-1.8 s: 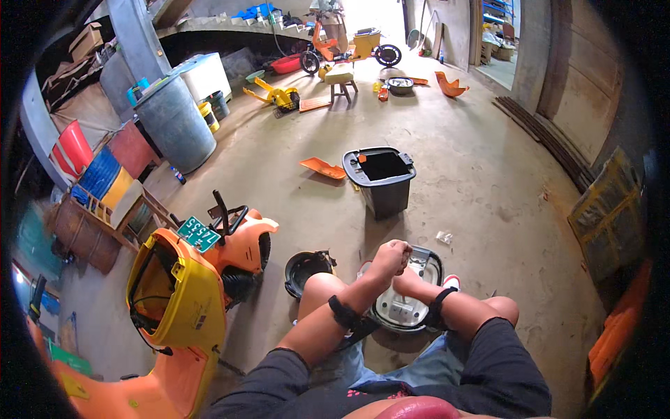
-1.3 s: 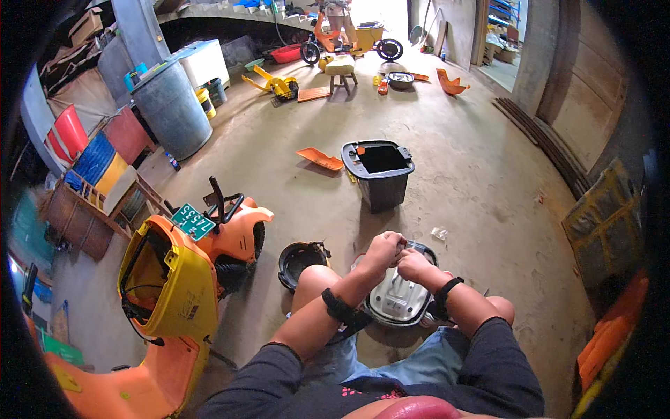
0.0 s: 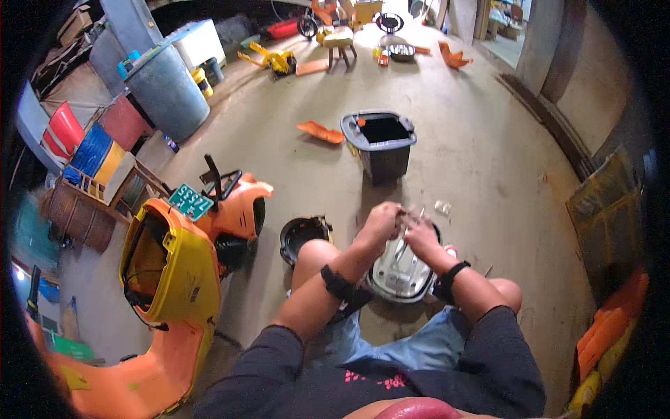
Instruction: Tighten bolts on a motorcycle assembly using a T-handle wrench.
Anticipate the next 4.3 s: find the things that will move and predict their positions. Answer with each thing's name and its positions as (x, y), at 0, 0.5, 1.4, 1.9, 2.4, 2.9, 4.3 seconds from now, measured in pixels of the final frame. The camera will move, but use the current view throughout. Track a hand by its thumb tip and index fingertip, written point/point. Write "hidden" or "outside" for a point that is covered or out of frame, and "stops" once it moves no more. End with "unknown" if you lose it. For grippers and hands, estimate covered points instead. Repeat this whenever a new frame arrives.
metal T-handle wrench: (406, 225) (415, 226) (410, 239) (407, 231) (403, 240) (403, 241) (401, 246)
left hand: (398, 206)/(403, 213) (391, 209)/(398, 213) (391, 247)/(375, 252) (408, 256)/(401, 251) (400, 246)/(386, 248) (406, 259)/(401, 255) (398, 249)/(388, 252)
right hand: (411, 240)/(408, 240) (401, 241)/(406, 233) (425, 235)/(429, 222) (402, 239)/(405, 236) (408, 241)/(404, 238) (400, 249)/(402, 243) (406, 243)/(406, 238)

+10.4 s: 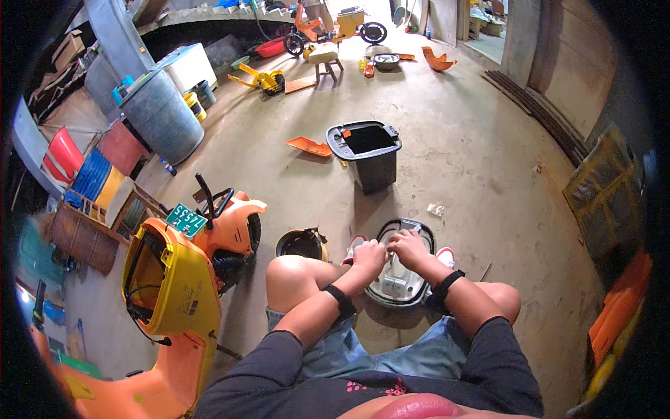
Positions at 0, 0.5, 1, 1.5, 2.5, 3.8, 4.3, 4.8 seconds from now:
metal T-handle wrench: (389, 249) (393, 245) (392, 244) (393, 244) (394, 205) (463, 198) (464, 196) (458, 193)
left hand: (388, 253)/(380, 251) (396, 252)/(385, 248) (403, 272)/(397, 272) (377, 259)/(365, 259) (382, 288)/(373, 285) (382, 265)/(380, 266) stops
right hand: (398, 253)/(389, 249) (398, 253)/(397, 250) (392, 253)/(393, 251) (403, 247)/(402, 248) (411, 211)/(404, 207) (463, 182)/(464, 189) (462, 182)/(464, 188) (451, 185)/(451, 190)

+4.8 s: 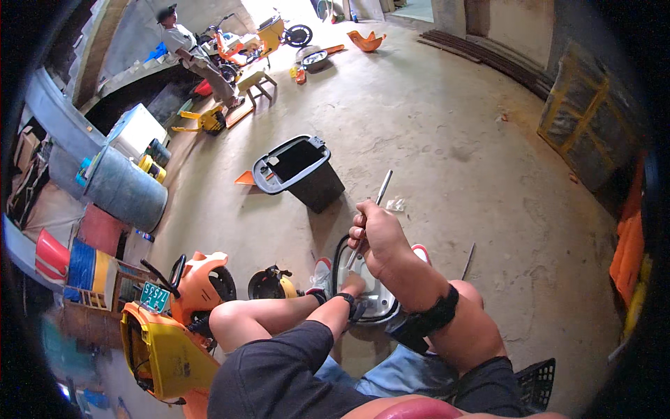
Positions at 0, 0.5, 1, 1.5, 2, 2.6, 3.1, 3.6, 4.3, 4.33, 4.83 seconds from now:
metal T-handle wrench: (373, 212) (374, 210) (374, 210) (376, 208) (371, 209) (373, 208) (374, 221) (364, 228) (371, 217) stops
left hand: (360, 282)/(359, 282) (356, 282)/(356, 281) (359, 281)/(358, 279) (356, 282)/(356, 279) (354, 281)/(354, 278) (287, 220)/(288, 225) (301, 218)/(307, 219) (312, 213)/(316, 214) (313, 211)/(319, 212) stops
right hand: (361, 204)/(362, 211) (359, 203)/(362, 209) (362, 202)/(365, 209) (361, 202)/(366, 209) (361, 201)/(355, 209) (360, 204)/(363, 211) (376, 226)/(383, 226) (363, 224)/(372, 223) (370, 213)/(375, 211) stops

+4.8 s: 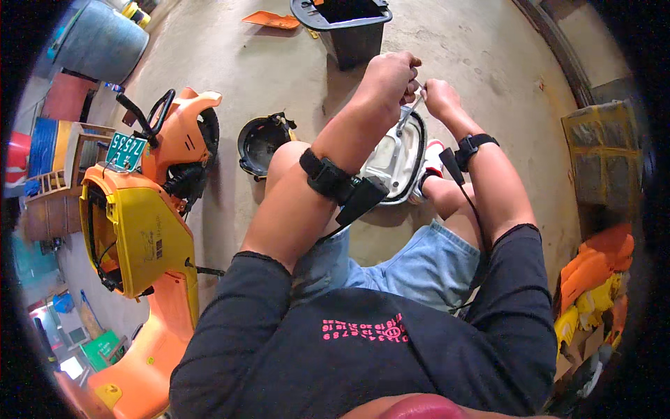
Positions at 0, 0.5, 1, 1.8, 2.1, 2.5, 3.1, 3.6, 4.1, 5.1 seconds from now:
metal T-handle wrench: (420, 94) (421, 91) (421, 93) (422, 94) (422, 95) (412, 100) (432, 107) (436, 94) (430, 107) (436, 93)
left hand: (413, 60)/(421, 64) (411, 60)/(417, 64) (411, 60)/(418, 65) (419, 68)/(423, 73) (417, 62)/(422, 66) (403, 51)/(407, 55) (417, 58)/(421, 63) (421, 59)/(425, 63) (419, 60)/(423, 64) (422, 68)/(427, 71)
right hand: (425, 92)/(429, 93) (424, 92)/(428, 92) (424, 94)/(428, 94) (416, 89)/(421, 96) (421, 94)/(425, 97) (411, 100)/(411, 95) (418, 99)/(429, 104) (431, 105)/(433, 100) (428, 121)/(423, 123) (428, 95)/(434, 91)

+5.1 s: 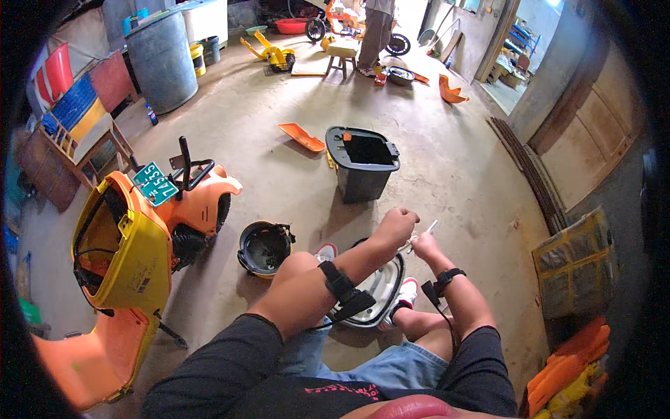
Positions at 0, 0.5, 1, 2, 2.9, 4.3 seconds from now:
left hand: (415, 216)/(417, 219) (415, 216)/(418, 220) (414, 215)/(416, 218) (407, 209)/(410, 210) (403, 203)/(406, 207) (401, 203)/(406, 208)

